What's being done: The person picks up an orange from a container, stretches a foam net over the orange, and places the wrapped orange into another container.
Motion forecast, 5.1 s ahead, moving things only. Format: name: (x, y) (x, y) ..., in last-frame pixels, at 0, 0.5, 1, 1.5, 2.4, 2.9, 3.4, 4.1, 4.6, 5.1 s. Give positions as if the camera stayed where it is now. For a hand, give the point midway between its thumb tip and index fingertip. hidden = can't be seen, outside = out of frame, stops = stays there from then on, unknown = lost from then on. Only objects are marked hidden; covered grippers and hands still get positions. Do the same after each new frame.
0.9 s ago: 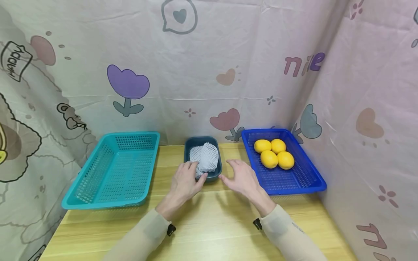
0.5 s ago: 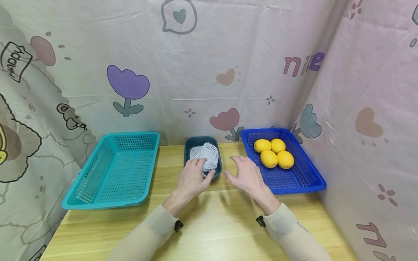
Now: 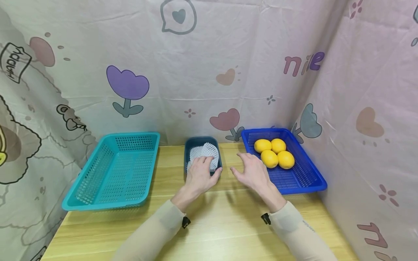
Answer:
left hand: (213, 164) (217, 161) (224, 159) (231, 158) (242, 155) (246, 156) (250, 159) (252, 161) stops
right hand: (231, 161) (239, 158) (249, 154) (258, 153) (265, 151) (265, 153) (265, 152) (264, 155) (263, 156) (261, 158)

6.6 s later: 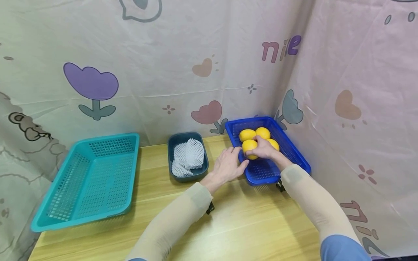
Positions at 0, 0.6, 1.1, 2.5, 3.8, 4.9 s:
orange: (250, 149) (251, 146) (250, 147) (237, 150) (216, 158) (202, 169)
left hand: (241, 155) (242, 152) (241, 152) (229, 150) (211, 156) (197, 169)
right hand: (246, 146) (246, 147) (244, 147) (232, 151) (211, 158) (196, 171)

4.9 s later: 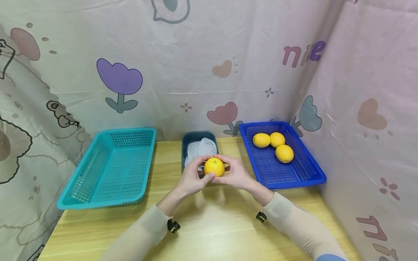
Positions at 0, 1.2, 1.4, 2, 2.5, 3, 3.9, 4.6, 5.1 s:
orange: (214, 168) (208, 180) (208, 182) (207, 186) (206, 190) stops
left hand: (209, 168) (204, 181) (204, 183) (203, 187) (201, 191) (202, 193) (201, 179) (196, 160) (198, 157)
right hand: (208, 169) (202, 182) (201, 184) (201, 189) (201, 193) stops

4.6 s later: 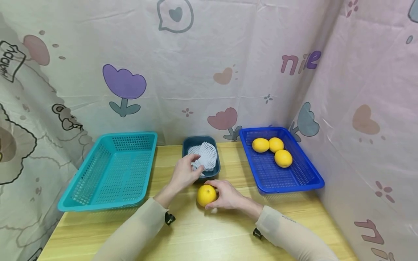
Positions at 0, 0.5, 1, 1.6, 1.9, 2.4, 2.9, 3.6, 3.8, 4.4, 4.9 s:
white foam net sleeve: (208, 156) (208, 156) (208, 156) (208, 157) (208, 157) (208, 156) (208, 156) (209, 155) (210, 152) (216, 143) (220, 147)
left hand: (197, 163) (198, 161) (198, 161) (198, 159) (199, 160) (198, 160) (197, 156) (194, 147) (193, 145) (201, 147) (202, 153)
right hand: (200, 198) (200, 198) (201, 198) (201, 198) (201, 198) (201, 198) (203, 191) (205, 174) (205, 172) (205, 158) (210, 155)

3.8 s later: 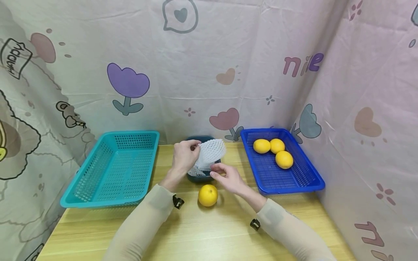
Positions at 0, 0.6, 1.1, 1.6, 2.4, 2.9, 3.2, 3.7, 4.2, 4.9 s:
white foam net sleeve: (212, 152) (218, 143) (221, 147) (218, 155) (215, 159) (210, 167) (209, 173) (208, 179) (208, 186) (208, 192)
left hand: (195, 144) (202, 146) (204, 153) (204, 159) (204, 157) (199, 156) (198, 163) (196, 169) (195, 177) (195, 185)
right hand: (206, 171) (207, 157) (211, 155) (211, 154) (212, 155) (212, 158) (210, 165) (211, 169) (211, 177) (212, 185)

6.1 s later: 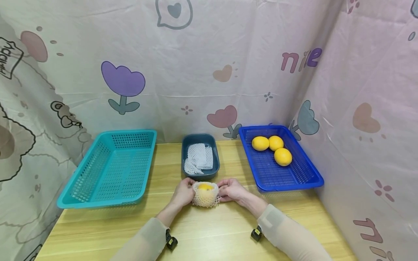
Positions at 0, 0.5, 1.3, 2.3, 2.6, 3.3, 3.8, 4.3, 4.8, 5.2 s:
orange: (206, 194) (206, 194) (205, 189) (202, 185) (201, 185) (202, 184) (202, 181) (203, 179) (200, 178) (198, 176)
white foam net sleeve: (206, 194) (206, 193) (205, 188) (203, 185) (203, 185) (202, 185) (203, 184) (203, 181) (200, 180) (199, 177)
left hand: (190, 189) (192, 187) (193, 184) (194, 179) (193, 180) (194, 181) (188, 177) (189, 174) (198, 178) (198, 177)
right hand: (211, 194) (211, 190) (208, 188) (206, 183) (205, 184) (205, 182) (205, 182) (205, 180) (204, 182) (206, 176)

